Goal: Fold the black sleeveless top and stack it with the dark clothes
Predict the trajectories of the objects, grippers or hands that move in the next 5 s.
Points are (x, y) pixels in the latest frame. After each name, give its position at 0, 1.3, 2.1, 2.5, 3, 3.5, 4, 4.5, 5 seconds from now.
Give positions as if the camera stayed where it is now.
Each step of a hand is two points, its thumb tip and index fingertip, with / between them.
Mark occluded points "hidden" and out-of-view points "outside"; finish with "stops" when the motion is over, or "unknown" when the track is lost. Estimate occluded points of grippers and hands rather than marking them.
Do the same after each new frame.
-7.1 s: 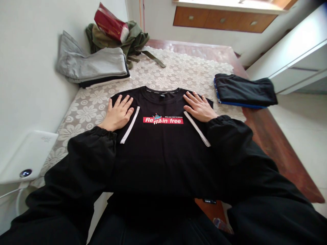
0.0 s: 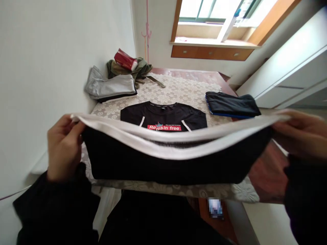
black sleeveless top: (168, 148) (162, 130) (160, 130) (163, 132) (165, 136) (165, 123) (167, 120) (163, 120) (163, 120)
left hand: (91, 121)/(85, 120) (118, 131)/(110, 124) unknown
right hand: (269, 126)/(267, 121) (212, 132)/(220, 136) (222, 154)/(228, 162) (225, 163)/(229, 160) (232, 165)/(230, 162) unknown

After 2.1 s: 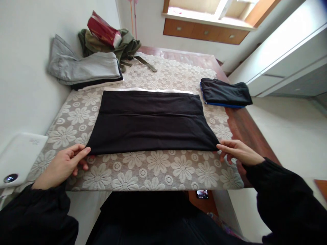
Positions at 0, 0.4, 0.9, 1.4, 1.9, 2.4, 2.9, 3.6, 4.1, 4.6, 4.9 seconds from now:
black sleeveless top: (152, 121) (155, 125) (157, 128) (157, 115) (159, 110) (155, 110) stops
right hand: (217, 147)/(220, 153) (219, 155)/(222, 151) (225, 157)/(223, 153) unknown

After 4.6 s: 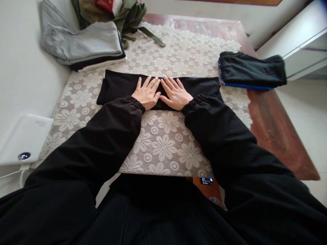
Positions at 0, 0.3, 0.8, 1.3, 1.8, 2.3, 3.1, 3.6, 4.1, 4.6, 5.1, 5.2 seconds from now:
left hand: (159, 93)/(160, 80) (159, 94)/(160, 80) (161, 103)/(161, 81) (161, 108)/(162, 80) (162, 109)/(162, 80) stops
right hand: (159, 97)/(160, 81) (158, 98)/(159, 82) (158, 107)/(158, 83) (160, 111)/(158, 83) unknown

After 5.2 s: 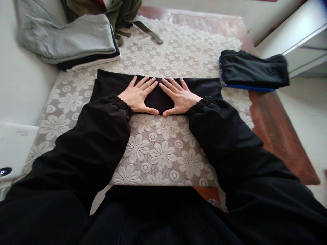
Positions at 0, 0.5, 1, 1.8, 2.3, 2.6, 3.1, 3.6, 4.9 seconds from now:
black sleeveless top: (159, 96) (159, 96) (159, 96) (159, 96) (159, 96) (159, 96) (160, 95) (160, 93) (166, 93)
left hand: (160, 112)/(158, 81) (134, 109)/(134, 77) (124, 109)/(123, 78) (110, 107)/(113, 77) (105, 82)/(94, 78) (112, 86)/(101, 87) (111, 84)/(99, 78) (109, 80)/(99, 67) (136, 63)/(139, 65)
right hand: (161, 116)/(157, 84) (182, 111)/(180, 82) (198, 114)/(194, 82) (205, 112)/(200, 81) (205, 95)/(206, 69) (173, 90)/(166, 83) (177, 72)/(161, 82) (180, 71)/(161, 82) (174, 83)/(182, 57)

